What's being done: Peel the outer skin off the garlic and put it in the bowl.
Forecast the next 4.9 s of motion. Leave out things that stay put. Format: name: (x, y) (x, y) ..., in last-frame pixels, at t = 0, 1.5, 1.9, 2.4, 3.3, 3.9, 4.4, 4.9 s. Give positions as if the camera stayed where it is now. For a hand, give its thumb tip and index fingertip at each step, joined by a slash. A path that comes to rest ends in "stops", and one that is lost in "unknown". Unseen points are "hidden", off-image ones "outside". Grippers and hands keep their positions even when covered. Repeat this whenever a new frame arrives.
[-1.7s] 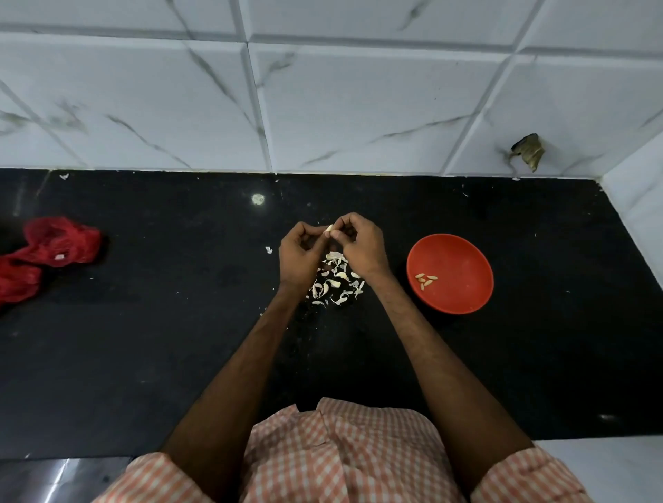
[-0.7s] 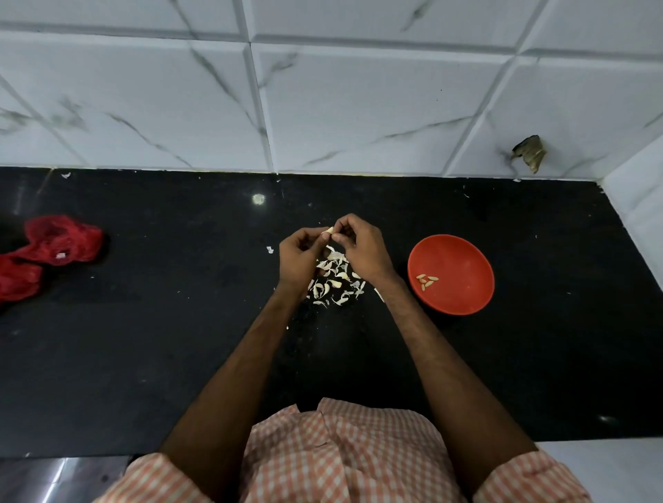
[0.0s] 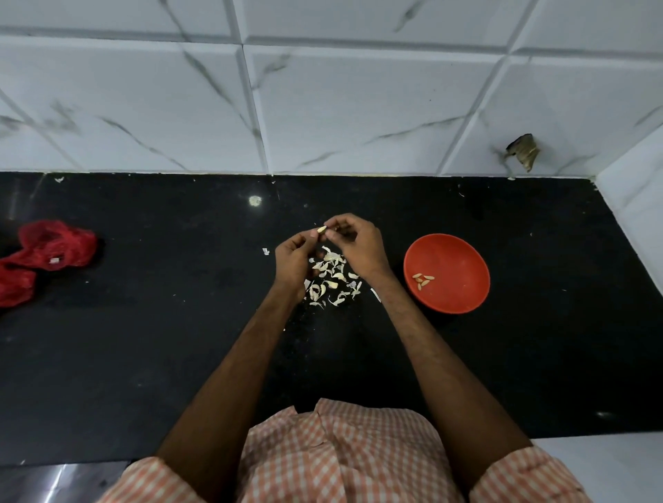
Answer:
small garlic clove: (322, 229) (421, 264) stops
small garlic clove: hidden hidden (339, 279) (337, 269) (334, 262) (331, 257) (335, 256) (330, 258)
left hand: (316, 234)/(325, 238) (310, 272)/(318, 270) (336, 280)/(336, 288) (336, 271)/(332, 284) (334, 262)/(340, 274) (335, 260)/(336, 255) (330, 261)/(332, 258) (325, 261)/(327, 263)
right hand: (330, 234)/(328, 228) (335, 288)/(337, 282) (339, 282)/(343, 281) (339, 271)/(342, 272) (335, 263)/(340, 256) (334, 262)/(336, 258) (335, 263)/(335, 260) (333, 262)/(330, 262)

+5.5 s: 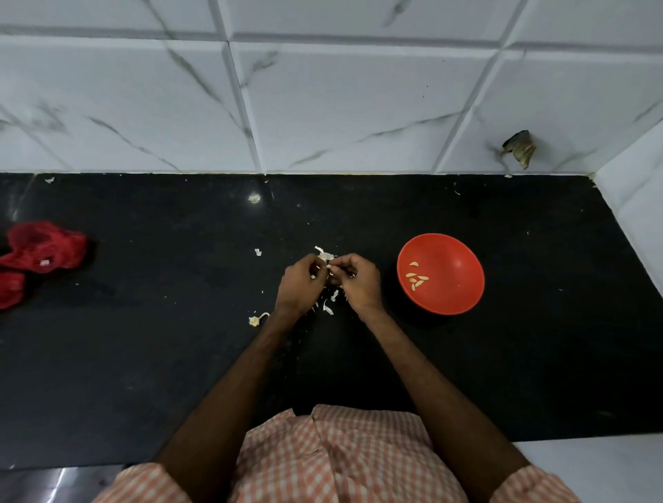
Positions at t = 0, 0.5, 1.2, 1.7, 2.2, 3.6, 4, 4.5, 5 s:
small garlic clove: (328, 265) (328, 264) (327, 264) (324, 261) (324, 260) (328, 258) (329, 257) (327, 250) (318, 250)
left hand: (324, 267)/(325, 270) (324, 269)/(324, 274) (324, 267)/(322, 274) (320, 263)/(319, 270) (318, 259)/(319, 267) (330, 257)/(328, 275) (324, 258)/(320, 269) (321, 251)/(313, 262) (314, 253)/(308, 263)
right hand: (333, 272)/(330, 264) (332, 270)/(328, 266) (332, 271)/(327, 266) (328, 267)/(325, 260) (331, 260)/(326, 257) (330, 251)/(336, 263) (332, 256)/(332, 257) (329, 248)/(329, 248) (323, 248)/(325, 249)

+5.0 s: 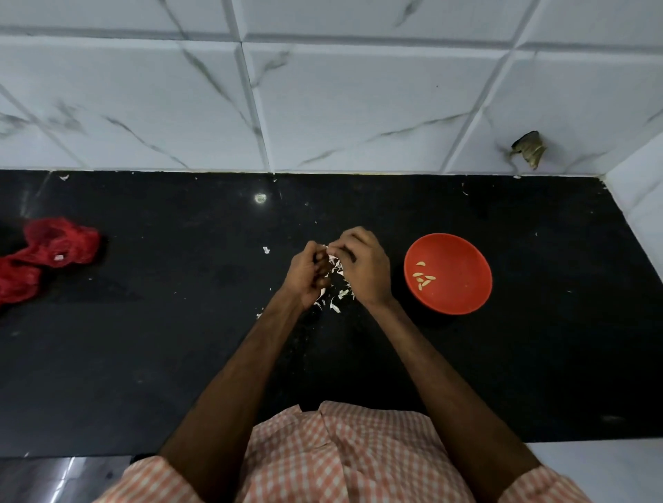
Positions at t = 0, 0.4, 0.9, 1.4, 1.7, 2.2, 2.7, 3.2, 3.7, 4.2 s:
small garlic clove: (326, 248) (328, 248) (328, 247) (333, 247) (343, 246) (415, 255) hidden hidden hidden hidden
left hand: (323, 251)/(316, 260) (323, 251)/(317, 262) (324, 249)/(317, 260) (320, 246)/(314, 259) (323, 254)/(327, 267) (364, 262)/(360, 279) (344, 254)/(338, 277) (312, 290)/(310, 280) (313, 279)/(312, 275) (338, 275)/(337, 277)
right hand: (332, 246)/(333, 247) (332, 252)/(332, 248) (333, 249)/(333, 244) (340, 249)/(337, 247) (348, 250)/(347, 244) (425, 260)/(418, 250) (418, 257)/(413, 246) (352, 286)/(345, 273) (352, 276)/(349, 274) (340, 265)/(342, 265)

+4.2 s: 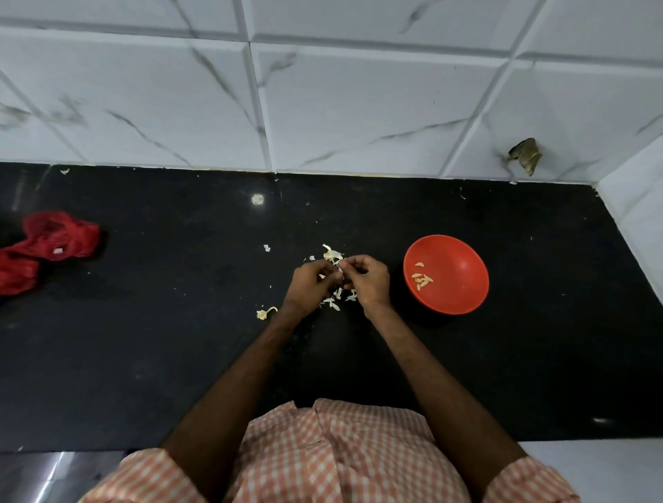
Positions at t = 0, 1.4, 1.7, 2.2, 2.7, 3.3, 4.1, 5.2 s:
small garlic clove: (340, 268) (338, 260) (335, 257) (335, 255) (335, 255) (335, 257) (333, 254) (324, 244)
left hand: (338, 274)/(337, 275) (332, 264)/(333, 267) (329, 261)/(331, 260) (334, 260)/(330, 261) (334, 262)/(332, 263) (334, 262)/(333, 263) (330, 257)/(330, 260) (322, 246)/(331, 260)

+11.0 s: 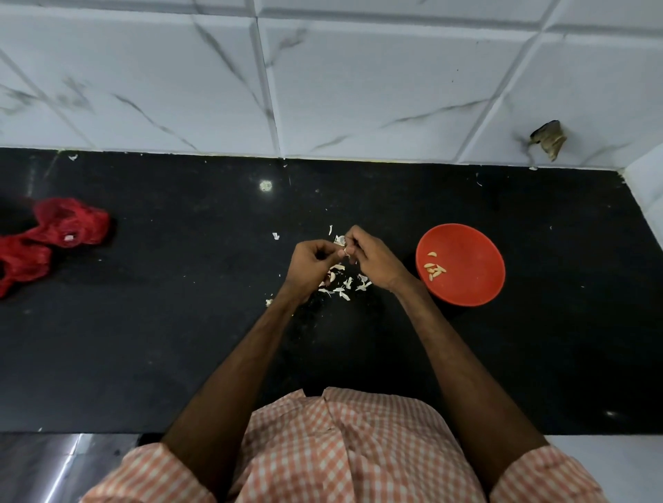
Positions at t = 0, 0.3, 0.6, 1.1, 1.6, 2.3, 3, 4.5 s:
small garlic clove: (346, 249) (345, 244) (346, 240) (343, 235) (338, 234) (339, 238) (373, 232) hidden
left hand: (346, 251)/(344, 255) (344, 248)/(344, 250) (341, 244)/(345, 249) (340, 241)/(343, 244) (336, 242)/(336, 241) (339, 244)/(332, 238) (372, 240)/(367, 233) (325, 278)/(324, 267)
right hand: (350, 249)/(349, 249) (351, 244)/(350, 247) (360, 246)/(354, 244) (351, 246)/(349, 248) (350, 253)/(353, 248) (351, 257)/(359, 253) (379, 236)/(379, 237) (345, 283)/(334, 273)

